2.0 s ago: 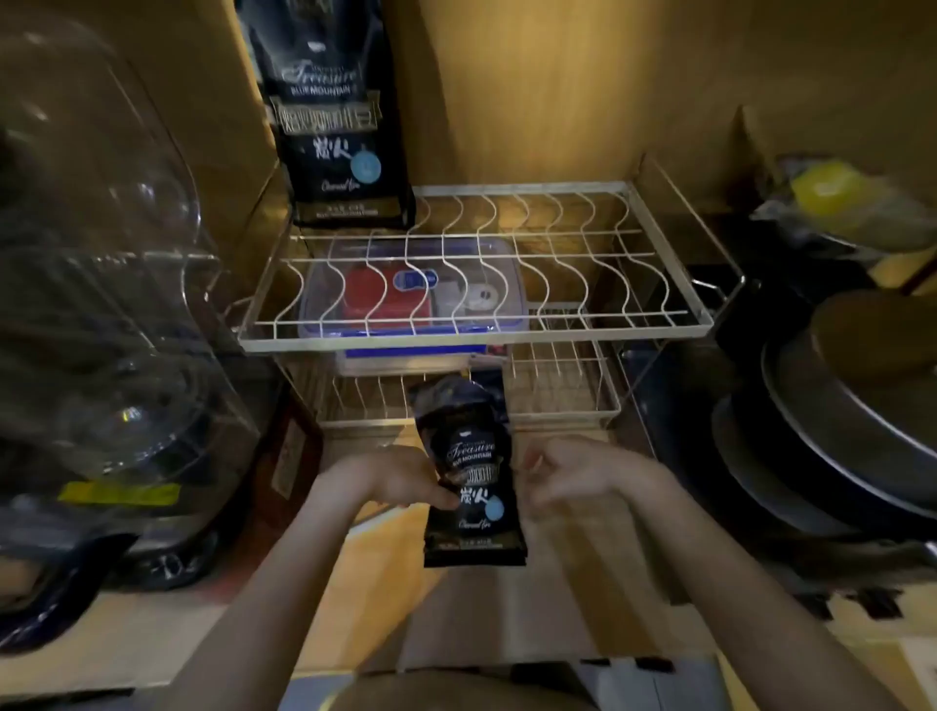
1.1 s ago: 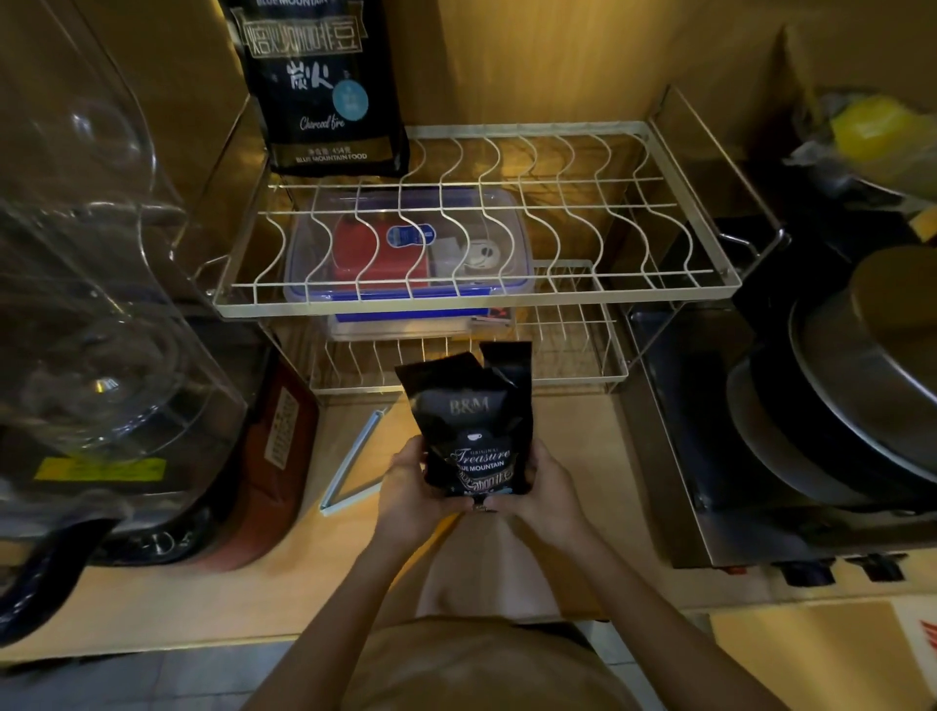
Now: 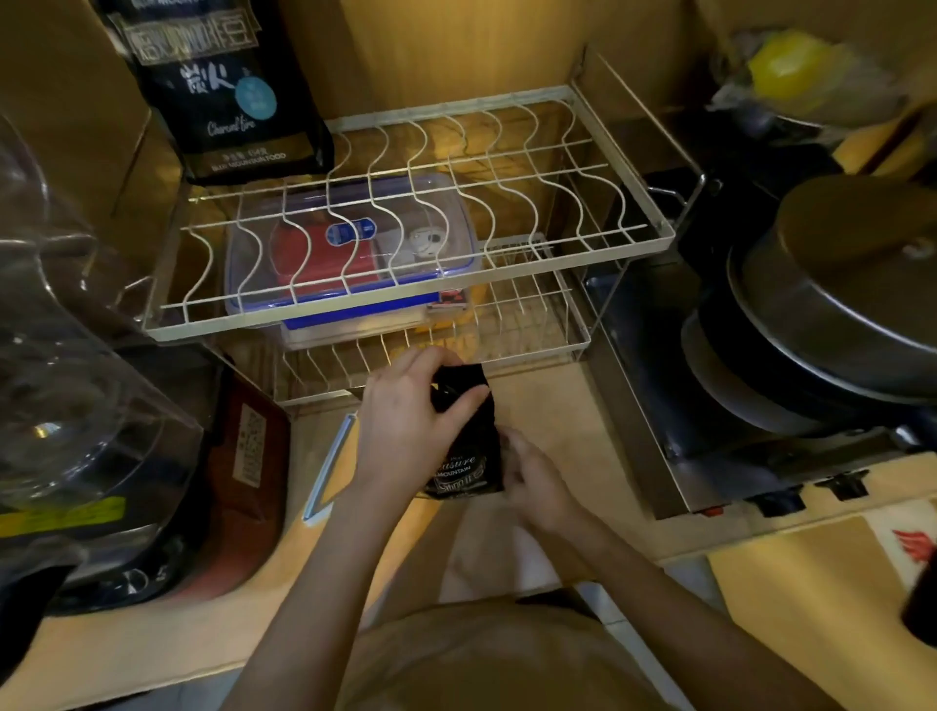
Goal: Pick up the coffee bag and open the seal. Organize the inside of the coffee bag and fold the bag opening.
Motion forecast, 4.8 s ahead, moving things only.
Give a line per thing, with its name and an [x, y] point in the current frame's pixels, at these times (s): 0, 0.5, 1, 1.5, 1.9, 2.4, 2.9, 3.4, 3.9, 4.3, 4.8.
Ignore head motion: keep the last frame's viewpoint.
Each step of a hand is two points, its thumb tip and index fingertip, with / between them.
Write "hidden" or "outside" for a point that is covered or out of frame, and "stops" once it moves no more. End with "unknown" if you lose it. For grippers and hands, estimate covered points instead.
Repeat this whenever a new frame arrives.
black coffee bag: [463, 437] [467, 460] [465, 465] [469, 446] [466, 447] [467, 454] [439, 447] [466, 446] [489, 458] stops
left hand: [482, 385]/[464, 364] [481, 414]/[496, 407] [479, 421]/[485, 414] [470, 391]/[470, 369] [460, 392]/[458, 375] [481, 400]/[482, 384] [413, 450]/[363, 382] [469, 515]/[441, 441] [484, 495]/[460, 433] [481, 493]/[454, 439] [475, 500]/[443, 446]
right hand: [506, 472]/[490, 427] [508, 455]/[489, 456] [496, 444]/[493, 444] [514, 506]/[503, 498] [506, 505]/[507, 499] [508, 502]/[505, 486] [477, 462]/[464, 405] [502, 454]/[485, 403] [433, 400]/[428, 398] [452, 405]/[451, 411] [451, 402]/[457, 414]

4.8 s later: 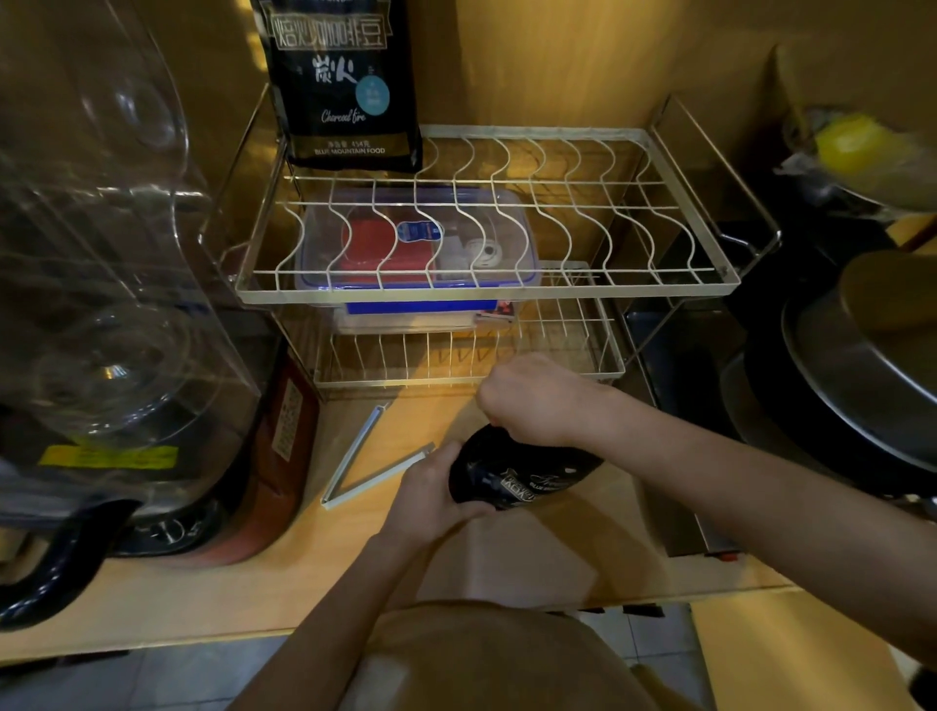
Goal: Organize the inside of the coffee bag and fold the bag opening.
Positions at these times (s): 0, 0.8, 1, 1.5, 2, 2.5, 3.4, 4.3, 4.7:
black coffee bag: [524, 463] [544, 413] [541, 415] [523, 452] [513, 463] [533, 469] [515, 450] [511, 441] [506, 440]
left hand: [499, 507]/[473, 450] [504, 503]/[477, 416] [499, 500]/[473, 421] [473, 479]/[480, 429] [443, 450]/[450, 451] [507, 473]/[506, 435] [482, 458]/[472, 450] [495, 422]/[500, 416] [488, 413]/[496, 408]
right hand: [499, 406]/[504, 418] [522, 472]/[521, 471] [528, 492]/[528, 489] [534, 412]/[529, 416] [531, 425]/[527, 435] [513, 419]/[510, 429] [508, 412]/[493, 385] [505, 397]/[494, 379] [530, 457]/[531, 415]

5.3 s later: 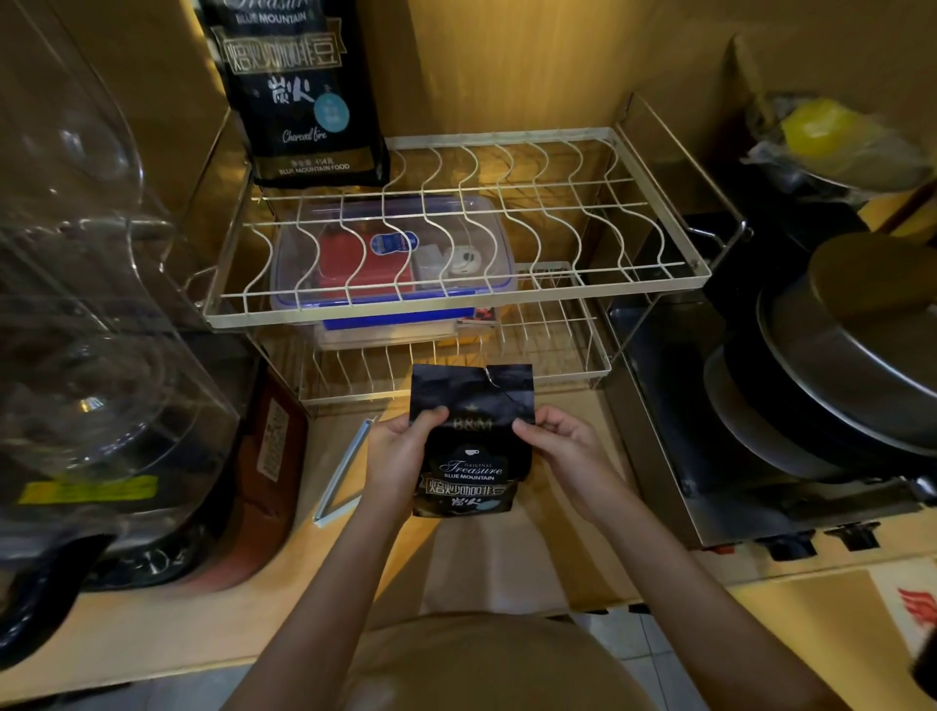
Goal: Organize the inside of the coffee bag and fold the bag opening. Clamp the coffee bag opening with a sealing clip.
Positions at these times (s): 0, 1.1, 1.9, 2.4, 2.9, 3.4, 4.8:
black coffee bag: [470, 443] [473, 459] [475, 467] [474, 472] [474, 475] [475, 479] [477, 485]
light blue sealing clip: [340, 478] [340, 478] [340, 478] [340, 478] [356, 467] [394, 436] [476, 435]
left hand: [445, 409]/[450, 419] [462, 438]/[455, 412] [455, 425]/[458, 426] [376, 454]/[376, 449] [348, 506]/[343, 492] [385, 461]/[393, 452] [450, 446]/[456, 414]
right hand: [511, 426]/[523, 434] [505, 440]/[505, 406] [506, 431]/[511, 424] [505, 422]/[503, 414] [502, 422]/[497, 415] [502, 427]/[497, 420] [523, 441]/[525, 398]

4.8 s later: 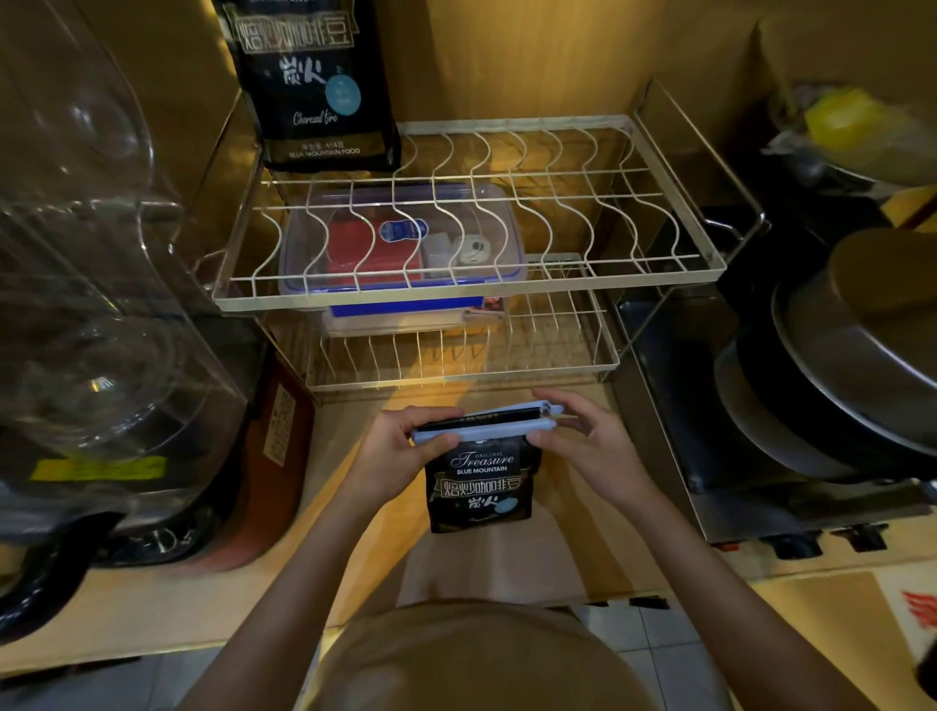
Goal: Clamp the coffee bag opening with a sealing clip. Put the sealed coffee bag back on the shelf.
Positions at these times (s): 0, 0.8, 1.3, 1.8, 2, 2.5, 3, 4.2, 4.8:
black coffee bag: [482, 475] [487, 479] [488, 482] [488, 480] [488, 481] [480, 473] [477, 463] outside [469, 41]
light blue sealing clip: [483, 424] [514, 422] [518, 425] [517, 426] [520, 427] [514, 432] [501, 422] outside outside
left hand: [456, 435]/[462, 404] [523, 426]/[529, 403] [520, 429]/[529, 405] [519, 426]/[526, 402] [518, 425]/[525, 400] [473, 471]/[414, 368] [460, 514]/[449, 462] [481, 34]/outside [441, 103]/[419, 3]
right hand: [529, 433]/[532, 389] [536, 438]/[534, 410] [542, 433]/[540, 423] [540, 432]/[541, 413] [537, 433]/[537, 405] [501, 513]/[503, 451] [512, 502]/[498, 445] [557, 28]/outside [494, 87]/[517, 59]

